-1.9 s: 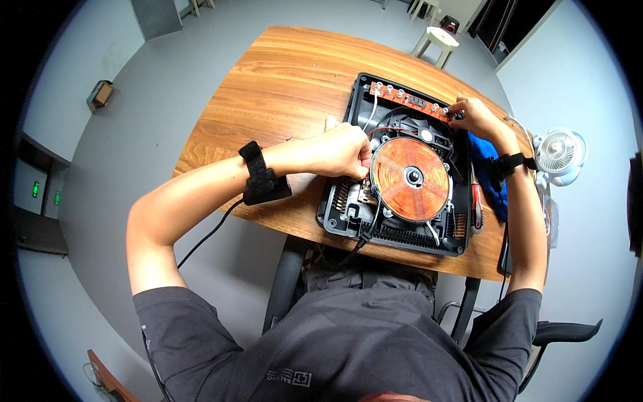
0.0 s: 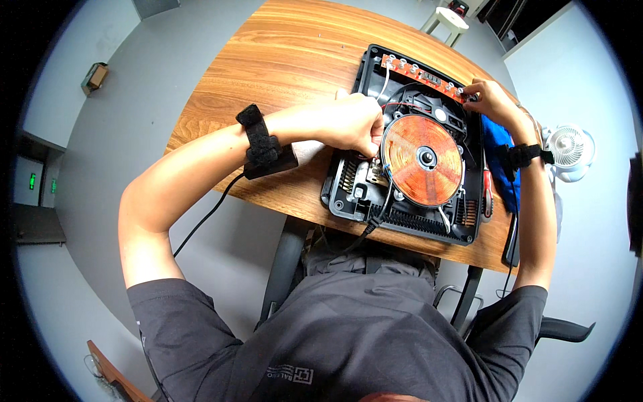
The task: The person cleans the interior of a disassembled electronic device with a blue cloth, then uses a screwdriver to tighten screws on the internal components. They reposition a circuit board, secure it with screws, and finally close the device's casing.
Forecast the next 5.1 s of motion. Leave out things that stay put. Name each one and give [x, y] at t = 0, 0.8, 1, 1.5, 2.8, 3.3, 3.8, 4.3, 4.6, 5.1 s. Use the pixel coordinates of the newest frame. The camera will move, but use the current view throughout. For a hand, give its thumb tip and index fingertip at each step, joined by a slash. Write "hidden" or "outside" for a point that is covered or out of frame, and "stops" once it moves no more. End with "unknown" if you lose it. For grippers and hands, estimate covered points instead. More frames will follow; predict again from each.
red-handled screwdriver: [487, 187] [487, 187] [487, 187] [487, 187] [487, 187] [487, 182] [508, 158] [496, 140] [497, 139] [508, 135]
white ribbon cable: [383, 91] [383, 92] [385, 95] [395, 116] stops
small silver screw: [344, 46] [344, 46] [344, 46] hidden hidden [366, 44] [425, 76] [443, 85] [446, 88] [450, 83]
left hand: [370, 149]/[365, 146] [369, 150]/[365, 147] [369, 152]/[363, 146] [367, 96]/[367, 94] [329, 47]/[329, 46] [369, 42]/[368, 40] [426, 75]/[424, 74] [448, 82]/[448, 83] [450, 88]/[449, 86] [454, 82]/[450, 81]
right hand: [468, 107]/[463, 92] [466, 108]/[463, 94] [462, 106]/[460, 93] [457, 107]/[455, 94] [482, 138]/[490, 129] [465, 187]/[478, 193] [492, 170]/[501, 164] [482, 151]/[488, 142] [482, 152]/[488, 141] [492, 144]/[494, 133]

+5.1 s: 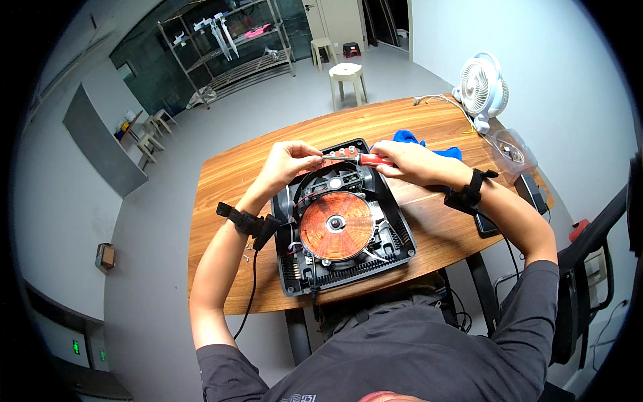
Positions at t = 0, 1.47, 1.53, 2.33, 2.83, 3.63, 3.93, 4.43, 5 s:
red-handled screwdriver: [369, 160] [359, 115] [365, 109] [355, 121] stops
small silver screw: [323, 157] [327, 152] [342, 144] [357, 149] stops
left hand: [319, 157]/[320, 156] [316, 167]/[316, 152] stops
right hand: [379, 170]/[379, 159] [364, 93]/[374, 90] [364, 90]/[376, 84] [344, 112]/[351, 95] [336, 115]/[343, 104] [332, 108]/[348, 100] [337, 99]/[360, 107] [330, 100]/[342, 95] [333, 112]/[345, 102]

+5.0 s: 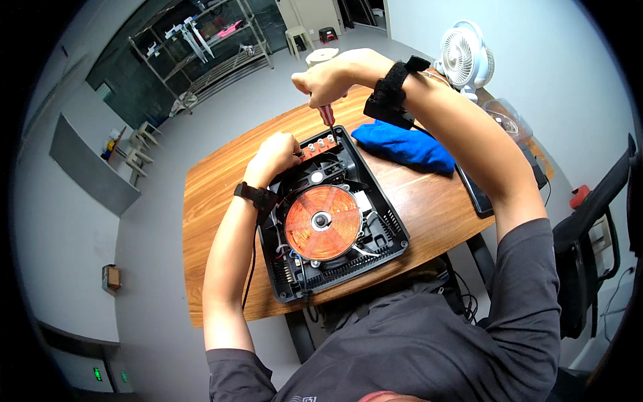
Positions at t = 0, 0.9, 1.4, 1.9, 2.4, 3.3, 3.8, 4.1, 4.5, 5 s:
left hand: [296, 163]/[295, 156] [295, 162]/[294, 155] [295, 162]/[294, 154] [297, 161]/[296, 153] [295, 162]/[295, 155] [239, 163]/[241, 156] [223, 185]/[223, 182] [225, 184]/[226, 184] [224, 180]/[225, 182] [231, 164]/[230, 161]
right hand: [305, 102]/[316, 89] [313, 91]/[319, 87] [314, 91]/[326, 86] [318, 92]/[325, 85] [319, 99]/[324, 87] [327, 106]/[327, 96] stops

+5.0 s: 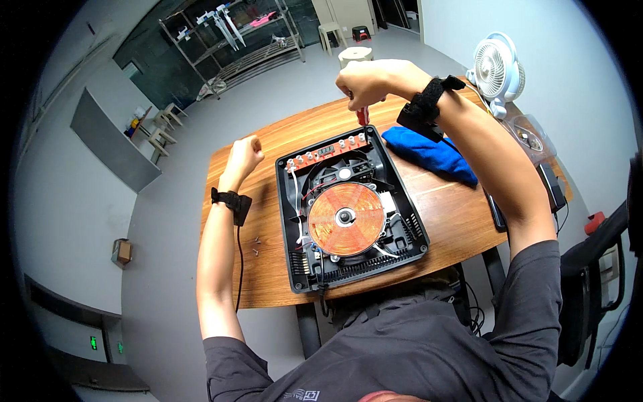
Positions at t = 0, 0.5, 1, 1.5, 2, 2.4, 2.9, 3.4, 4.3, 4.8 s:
red-handled screwdriver: [362, 113] [337, 99] [334, 103] [332, 103] [333, 103] [336, 105] [340, 106] [365, 93] [360, 99] [361, 102]
small silver screw: [260, 149] [313, 144] [317, 140] [316, 137] [318, 136] [320, 140] [327, 140] [365, 126] [364, 132] [365, 133]
left hand: [259, 152]/[258, 149] [311, 146]/[312, 142] [315, 141]/[314, 139] [316, 141]/[316, 138] [318, 140]/[318, 136] [320, 141]/[321, 134] [329, 140]/[328, 126] [345, 155]/[347, 141] stops
right hand: [358, 104]/[359, 95] [333, 90]/[340, 79] [329, 95]/[337, 82] [328, 94]/[335, 81] [330, 94]/[337, 80] [332, 97]/[338, 81] [336, 99]/[341, 84] [359, 87]/[361, 76] [360, 96]/[348, 80] [351, 95]/[358, 86]

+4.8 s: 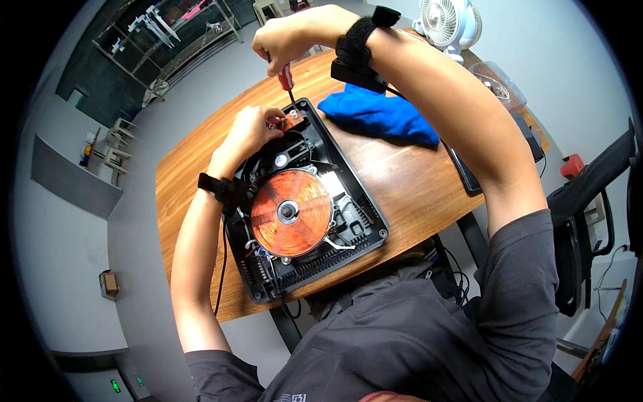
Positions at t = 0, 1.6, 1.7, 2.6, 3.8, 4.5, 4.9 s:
red-handled screwdriver: [285, 76] [285, 73] [283, 75] [282, 73] [284, 76] [284, 78] [274, 69]
left hand: [278, 134]/[281, 118] [281, 134]/[283, 117] [280, 136]/[282, 118] [279, 135]/[282, 119] [278, 135]/[281, 120] [278, 136]/[281, 121] [280, 113]/[278, 102]
right hand: [271, 71]/[279, 58] [266, 56]/[270, 54] [264, 59]/[267, 56] [264, 58]/[268, 56] [270, 65]/[271, 63] [276, 79]/[281, 71] [268, 62]/[283, 55]

